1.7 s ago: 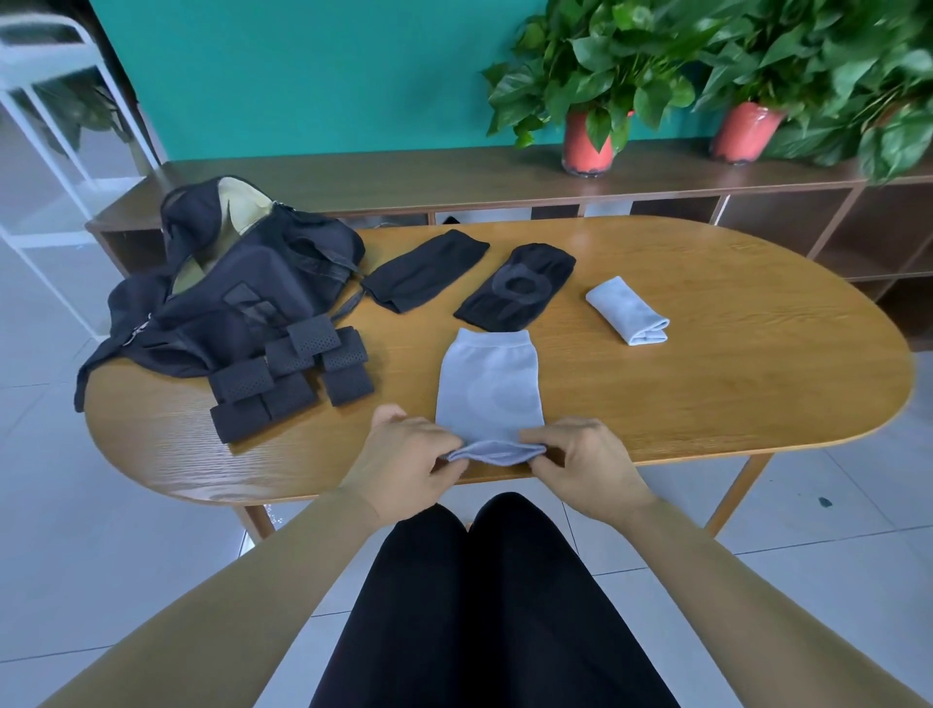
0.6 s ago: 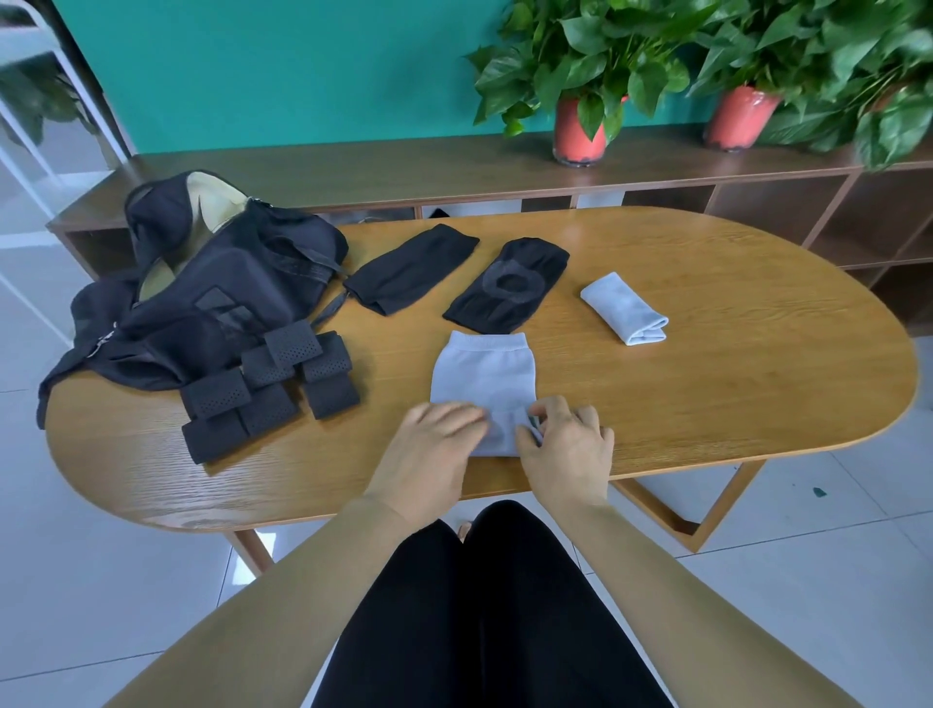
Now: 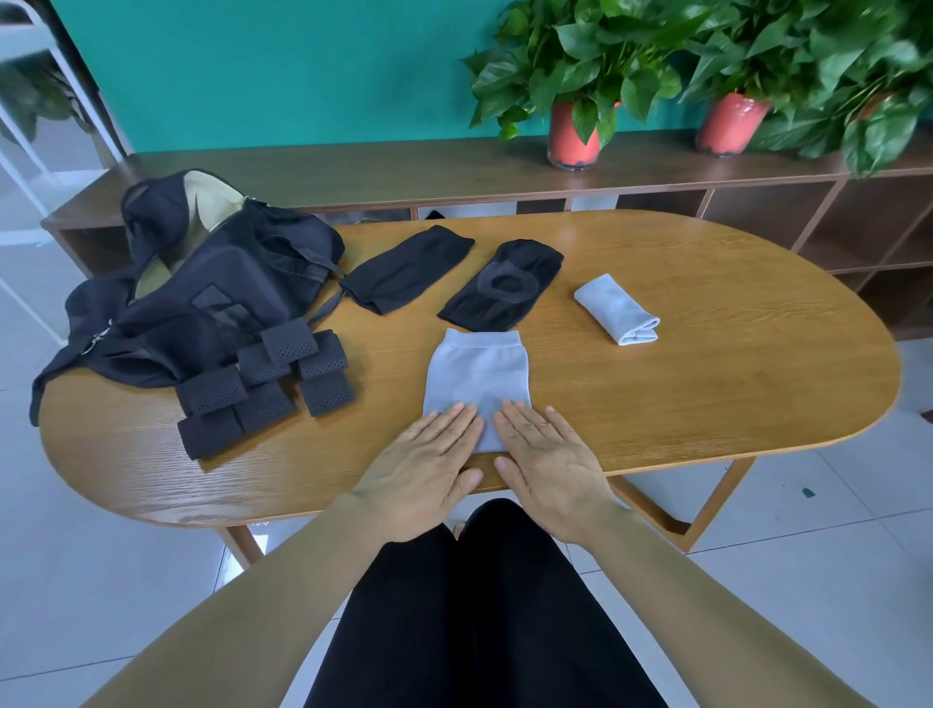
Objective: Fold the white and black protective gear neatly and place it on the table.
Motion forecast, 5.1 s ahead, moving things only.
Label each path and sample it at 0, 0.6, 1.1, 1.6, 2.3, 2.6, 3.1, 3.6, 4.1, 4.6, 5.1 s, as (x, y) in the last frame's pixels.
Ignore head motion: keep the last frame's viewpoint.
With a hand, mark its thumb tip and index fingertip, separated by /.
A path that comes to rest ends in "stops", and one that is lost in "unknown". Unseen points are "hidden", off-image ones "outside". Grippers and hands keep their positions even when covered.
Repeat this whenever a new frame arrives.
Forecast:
white knee sleeve: (477, 387) (499, 403) (493, 404) (474, 411) (477, 424) (473, 409) (471, 404) (472, 398) (474, 405) (473, 408) (473, 420)
left hand: (482, 467)/(482, 411) (442, 427)/(431, 411) (444, 429)/(448, 433) (416, 399)/(451, 370) (463, 496)/(469, 472) (444, 423)/(414, 445) (444, 402)/(432, 389) (466, 429)/(466, 385) (476, 456)/(461, 417) (490, 468)/(456, 389) (474, 498)/(466, 401)
right hand: (497, 447)/(503, 419) (477, 456)/(466, 449) (553, 405)/(521, 392) (521, 446)/(498, 439) (544, 488)/(521, 465) (519, 417)/(540, 438) (510, 395)/(524, 407) (504, 409)/(501, 385) (494, 433)/(494, 421) (496, 419)/(499, 397) (483, 464)/(489, 409)

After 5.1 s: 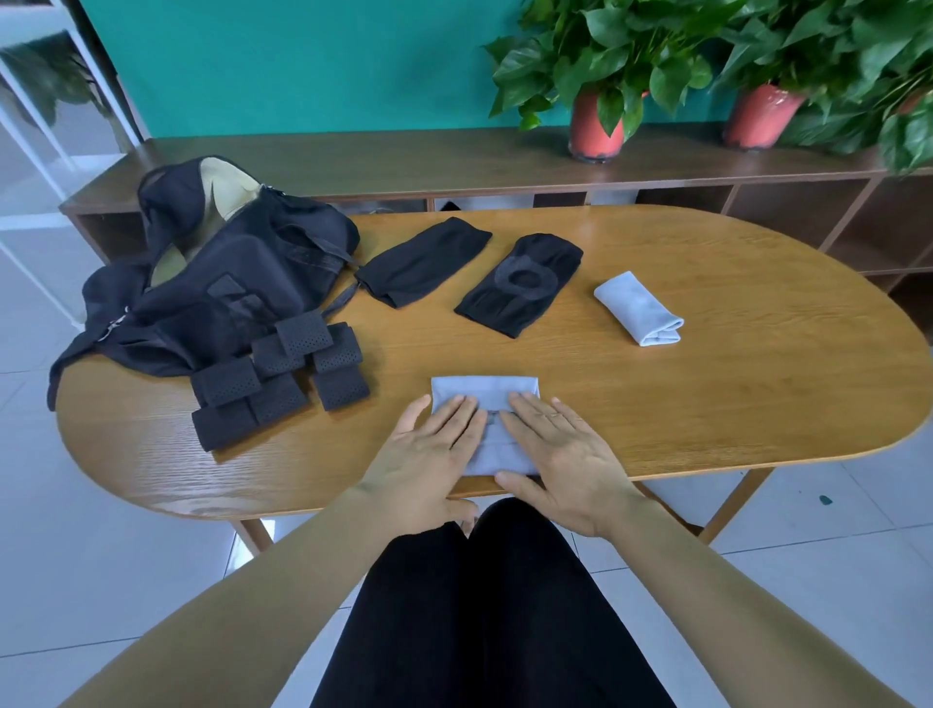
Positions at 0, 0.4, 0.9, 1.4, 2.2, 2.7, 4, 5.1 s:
white knee sleeve: (488, 420) (488, 432) (490, 415) (496, 414) (541, 392) (594, 326) (606, 320) (606, 320)
black knee sleeve with ring pad: (520, 282) (520, 282) (520, 282) (520, 282) (520, 282) (520, 282) (480, 369) (473, 372)
left hand: (488, 500)/(482, 400) (466, 464)/(463, 457) (458, 390)/(434, 370) (461, 400)/(463, 374) (509, 400)/(525, 359) (507, 346)/(520, 305) (455, 335)/(453, 298) (467, 361)/(448, 321)
right hand: (499, 466)/(505, 409) (527, 457)/(513, 437) (523, 391)/(532, 373) (528, 397)/(544, 376) (569, 415)/(573, 398) (595, 371)/(621, 366) (509, 343)/(516, 311) (483, 363)/(490, 321)

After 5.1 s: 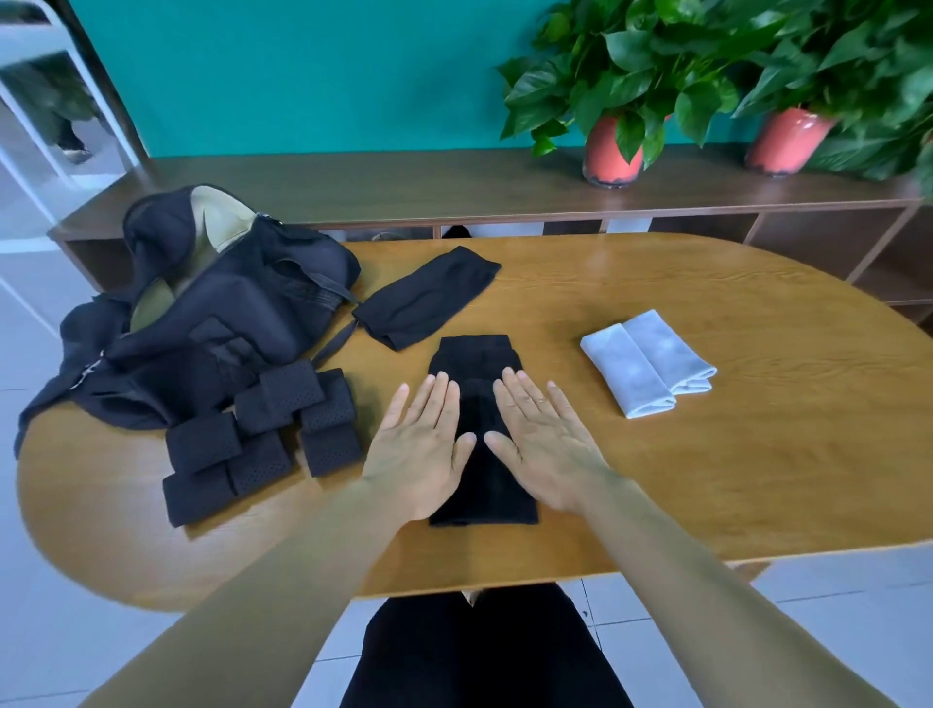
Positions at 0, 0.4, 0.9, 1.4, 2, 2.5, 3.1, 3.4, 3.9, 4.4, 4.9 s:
black knee sleeve with ring pad: (480, 428) (478, 429) (492, 465) (492, 469) (492, 451) (495, 450) (496, 454) (496, 452) (493, 456) (491, 417) (511, 433)
left hand: (473, 425)/(453, 374) (469, 473)/(451, 418) (470, 525)/(470, 473) (467, 560)/(470, 537) (463, 486)/(449, 439) (472, 530)/(494, 488) (479, 521)/(486, 463) (449, 420)/(462, 391) (466, 391)/(466, 363) (475, 447)/(471, 454) (434, 444)/(463, 402)
right hand: (490, 426)/(499, 375) (488, 475)/(496, 420) (522, 546)/(518, 471) (544, 555)/(528, 528) (543, 480)/(548, 456) (538, 507)/(532, 473) (531, 521)/(518, 462) (545, 430)/(539, 410) (516, 394)/(498, 374) (557, 430)/(554, 419) (552, 512)/(550, 509)

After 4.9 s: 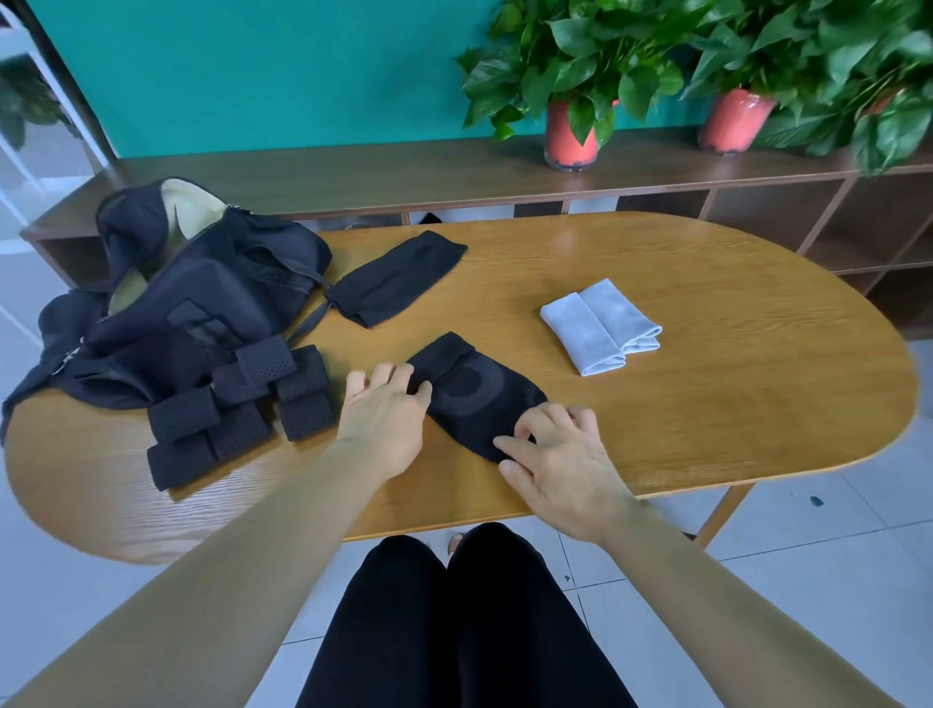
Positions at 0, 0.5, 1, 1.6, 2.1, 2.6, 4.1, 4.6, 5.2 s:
black knee sleeve with ring pad: (475, 394) (468, 410) (474, 444) (462, 420) (460, 417) (459, 408) (469, 459) (467, 449) (464, 435)
left hand: (401, 404)/(429, 367) (445, 426)/(464, 396) (462, 543)/(471, 500) (434, 415)/(421, 438) (433, 409)/(418, 403) (462, 460)/(464, 410) (435, 504)/(431, 499) (435, 442)/(427, 450) (429, 407)/(417, 401)
right hand: (508, 454)/(510, 456) (522, 449)/(505, 413) (545, 515)/(508, 480) (517, 414)/(510, 430) (509, 418)/(518, 431) (477, 448)/(475, 410) (506, 471)/(500, 467) (510, 445)/(516, 458) (502, 408)/(513, 421)

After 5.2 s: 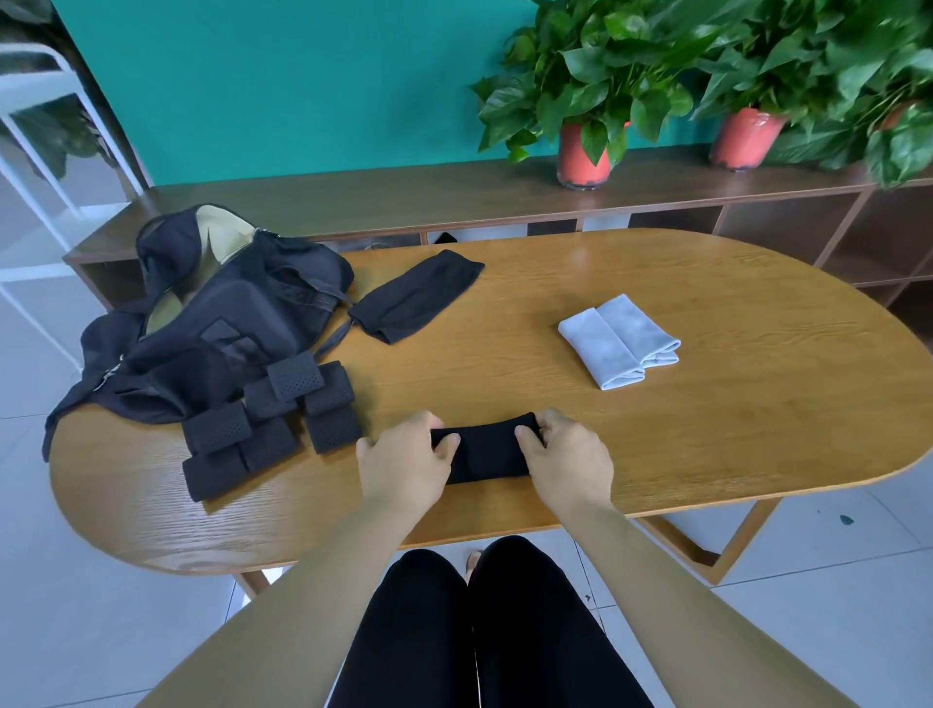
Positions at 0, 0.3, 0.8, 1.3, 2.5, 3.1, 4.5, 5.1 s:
black knee sleeve with ring pad: (487, 448) (487, 451) (488, 450) (487, 456) (554, 346) (563, 352) stops
plain black knee sleeve: (417, 295) (417, 295) (417, 295) (417, 295) (417, 295) (415, 289) (464, 421) (466, 434)
left hand: (452, 421)/(441, 415) (446, 423)/(441, 422) (467, 460)/(481, 421) (451, 458)/(472, 417) (496, 367)/(516, 317) (393, 341)/(397, 310) (440, 398)/(452, 364) (445, 392)/(425, 355)
right hand: (524, 422)/(534, 434) (522, 423)/(546, 420) (499, 466)/(499, 436) (499, 455)/(503, 449) (549, 370)/(580, 354) (460, 337)/(454, 316) (502, 406)/(480, 375) (459, 384)/(467, 348)

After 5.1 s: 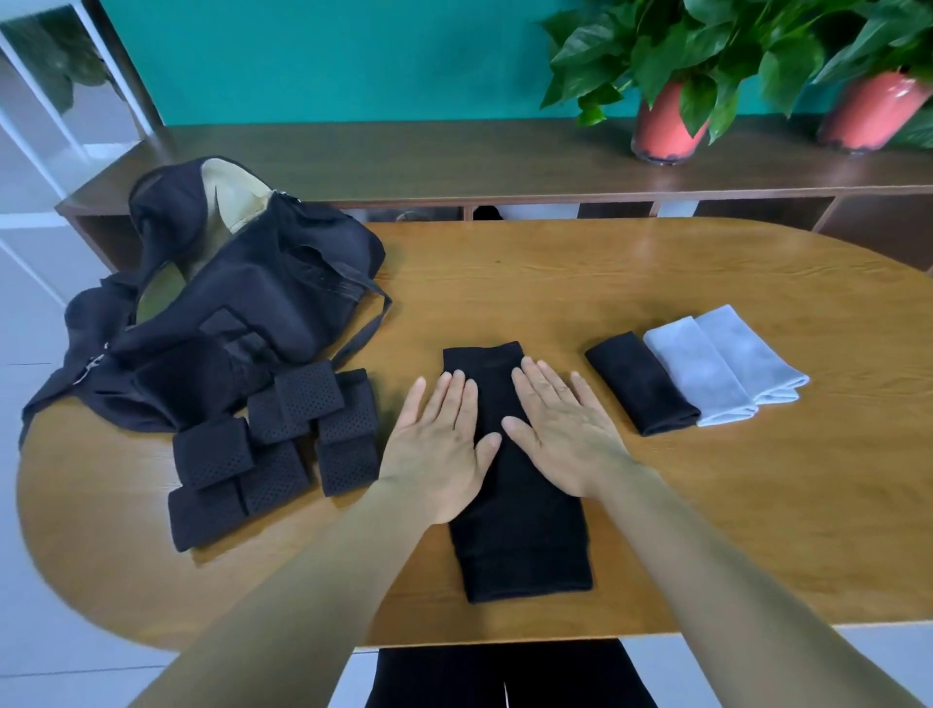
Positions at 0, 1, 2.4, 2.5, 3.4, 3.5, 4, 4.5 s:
plain black knee sleeve: (510, 472) (510, 489) (528, 486) (526, 486) (554, 497) (557, 503) (546, 504) (535, 521)
left hand: (493, 427)/(469, 373) (509, 602)/(485, 490) (490, 513)/(466, 467) (491, 515)/(467, 467) (496, 562)/(506, 517) (504, 556)/(502, 509) (506, 528)/(511, 494) (451, 500)/(494, 465)
right hand: (509, 415)/(520, 365) (543, 589)/(539, 502) (588, 541)/(596, 568) (589, 543)/(597, 567) (599, 617)/(551, 584) (592, 633)/(538, 593) (645, 515)/(597, 474) (633, 582)/(579, 558)

